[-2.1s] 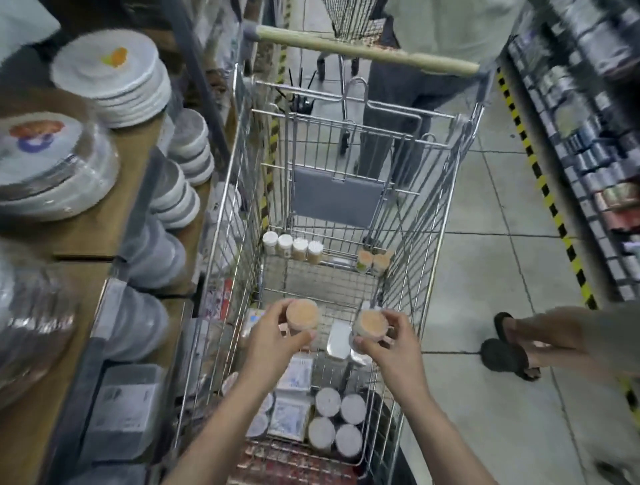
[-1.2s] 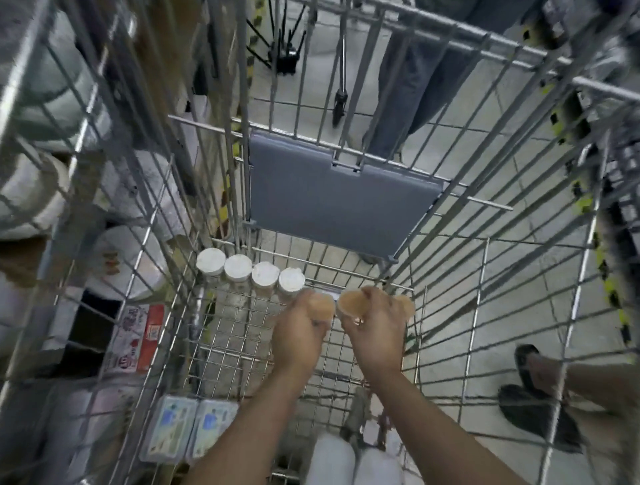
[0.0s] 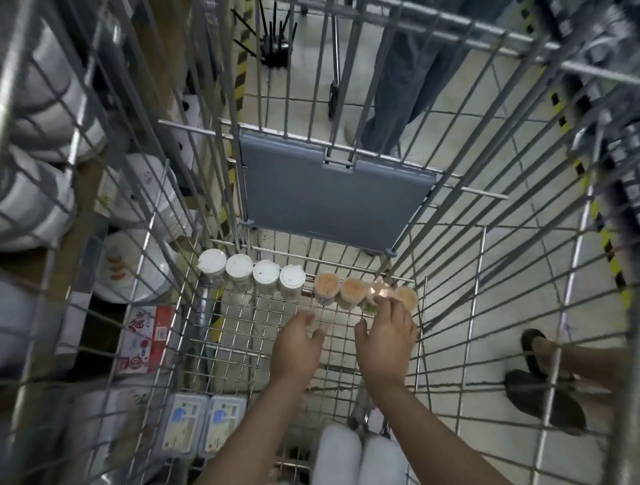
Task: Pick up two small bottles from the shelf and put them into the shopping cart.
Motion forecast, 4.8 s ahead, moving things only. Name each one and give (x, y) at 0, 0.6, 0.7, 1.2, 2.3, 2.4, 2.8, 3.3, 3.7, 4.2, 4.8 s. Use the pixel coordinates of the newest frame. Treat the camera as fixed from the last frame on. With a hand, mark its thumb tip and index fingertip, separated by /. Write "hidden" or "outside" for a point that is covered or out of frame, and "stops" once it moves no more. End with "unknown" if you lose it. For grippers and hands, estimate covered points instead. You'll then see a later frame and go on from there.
left hand: (317, 331)/(312, 314) outside outside unknown
right hand: (362, 331)/(374, 309) outside outside unknown

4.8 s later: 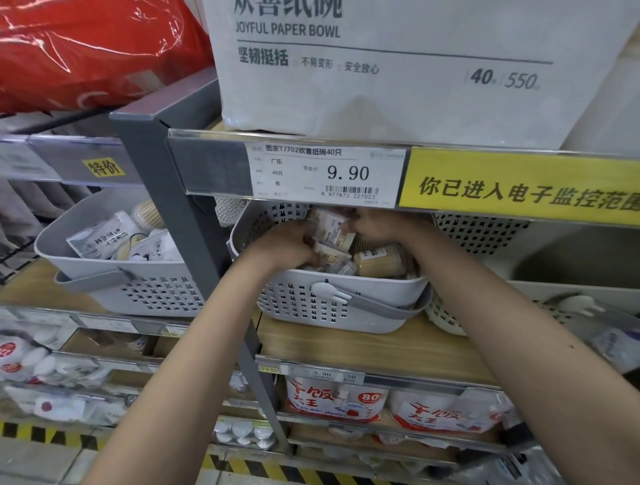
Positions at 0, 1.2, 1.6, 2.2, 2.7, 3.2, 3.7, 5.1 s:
white-capped rectangular toothpick dispenser pack: (328, 257) (310, 222) (303, 244) (441, 379) outside outside outside outside
white-capped rectangular toothpick dispenser pack: (333, 228) (388, 220) (393, 235) (559, 420) outside outside outside outside
left hand: (326, 260)/(325, 242) (326, 233)/(310, 204) (324, 254)/(289, 211) (453, 385)/(450, 334) outside outside outside outside
right hand: (336, 227)/(339, 211) (387, 237)/(391, 215) (389, 252)/(402, 218) (535, 437)/(571, 410) outside outside outside outside

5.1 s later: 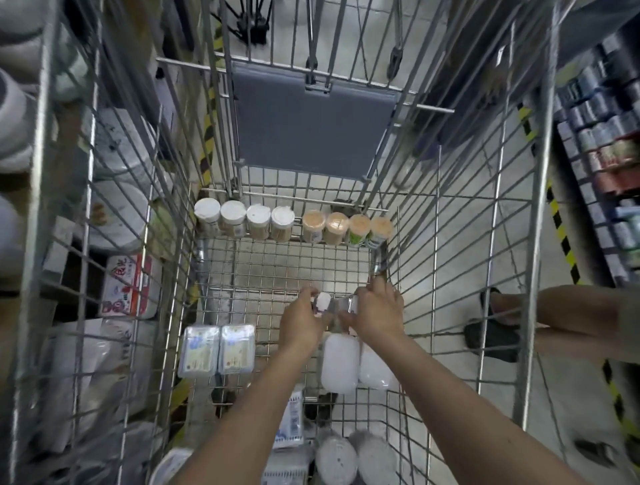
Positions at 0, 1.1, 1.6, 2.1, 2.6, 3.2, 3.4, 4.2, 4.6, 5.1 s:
white-capped rectangular toothpick dispenser pack: (332, 305) (342, 314) (342, 314) (342, 314) (342, 314) hidden hidden hidden hidden hidden
white-capped rectangular toothpick dispenser pack: (358, 303) (367, 311) (378, 313) (378, 313) (378, 313) hidden hidden hidden hidden hidden
left hand: (331, 310)/(324, 293) (313, 318)/(311, 305) (254, 439)/(258, 401) unknown
right hand: (341, 304)/(359, 293) (356, 304)/(361, 284) (361, 430)/(357, 395) outside unknown

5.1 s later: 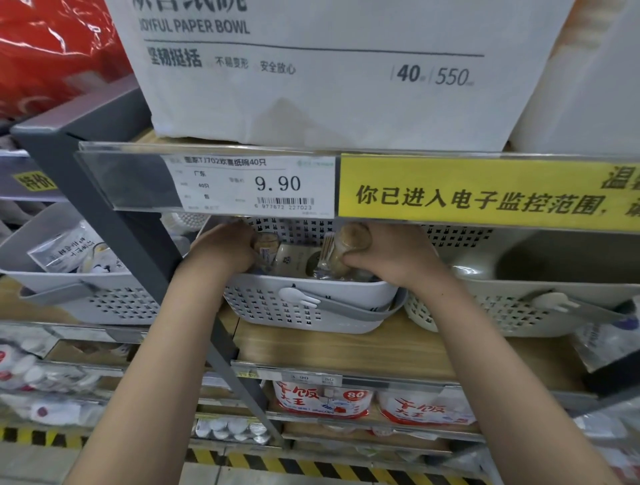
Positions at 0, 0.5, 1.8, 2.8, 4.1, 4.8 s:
white-lidded toothpick jar: (265, 250) (268, 243) (240, 218) (282, 285) outside outside
clear round toothpick jar: (349, 245) (352, 241) (361, 228) (367, 284) hidden hidden
left hand: (255, 263)/(256, 251) (264, 246)/(259, 244) (278, 239)/(268, 229) (295, 348)/(292, 280) outside outside
right hand: (340, 253)/(349, 239) (343, 246)/(365, 250) (363, 227)/(370, 215) (354, 304)/(374, 242) unknown

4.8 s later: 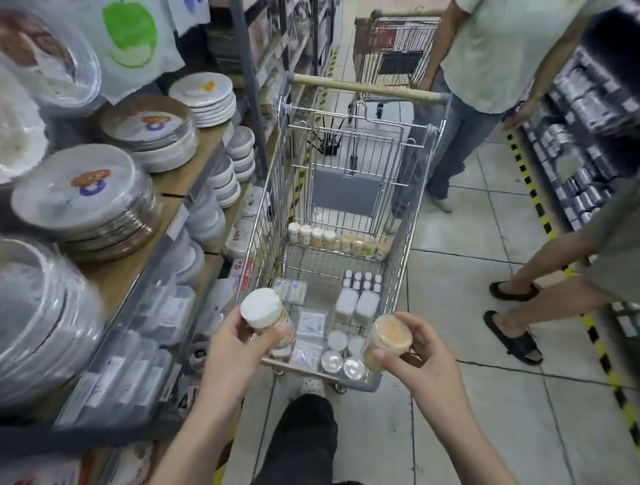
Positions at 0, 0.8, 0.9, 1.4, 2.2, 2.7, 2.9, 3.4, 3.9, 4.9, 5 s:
white-lidded toothpick jar: (267, 317) (296, 231) (295, 232) (296, 240) (292, 237) (293, 238) (293, 238) (293, 238) (293, 238) hidden hidden
clear round toothpick jar: (388, 341) (368, 248) (367, 246) (374, 255) (376, 255) (378, 256) (378, 256) (378, 256) (378, 256) hidden hidden
left hand: (289, 320)/(275, 297) (305, 232)/(296, 226) (303, 233)/(294, 229) (300, 242)/(291, 235) (292, 246)/(290, 235) (295, 252)/(291, 257) (297, 256)/(292, 256) (291, 296)/(285, 289) outside unknown
right hand: (374, 354)/(388, 318) (359, 242)/(373, 239) (359, 239)/(371, 239) (369, 253)/(374, 255) (374, 256)/(382, 257) (363, 260)/(369, 259) (358, 263)/(362, 262) (353, 298)/(351, 290) (302, 465)/(286, 444) unknown

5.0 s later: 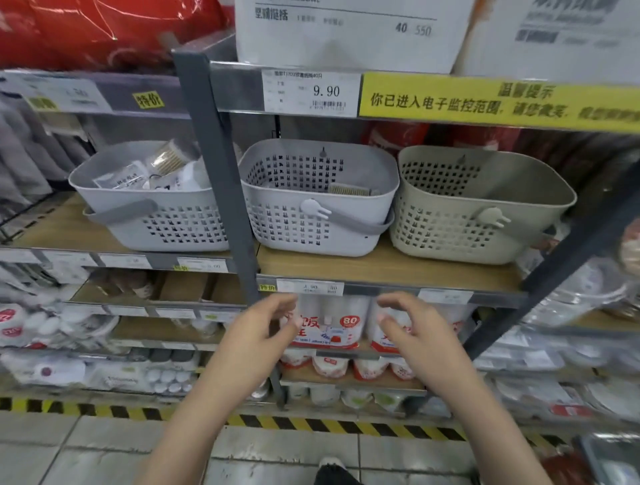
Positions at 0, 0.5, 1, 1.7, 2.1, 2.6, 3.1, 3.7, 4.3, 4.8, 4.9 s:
clear round toothpick jar: hidden hidden hidden (356, 226) (356, 226) (355, 224) (314, 186) (313, 162) (477, 272) outside outside
flat pack of cotton swabs: (349, 190) (349, 190) (344, 185) (347, 206) (347, 197) (343, 189) (342, 186) (375, 164) (576, 357) outside outside
left hand: (300, 308)/(301, 285) (303, 204)/(299, 181) (291, 192)/(292, 201) (293, 197)/(295, 194) (349, 207)/(335, 217) (356, 222)/(343, 223) (320, 187)/(316, 166) (328, 169)/(316, 137) (493, 286)/(496, 251) outside outside
right hand: (378, 302)/(372, 284) (375, 194)/(368, 186) (347, 175)/(342, 176) (340, 217)/(337, 184) (339, 185)/(345, 180) (343, 167)/(342, 170) (337, 170)/(342, 163) (380, 169)/(381, 153) (589, 364)/(604, 357) outside outside

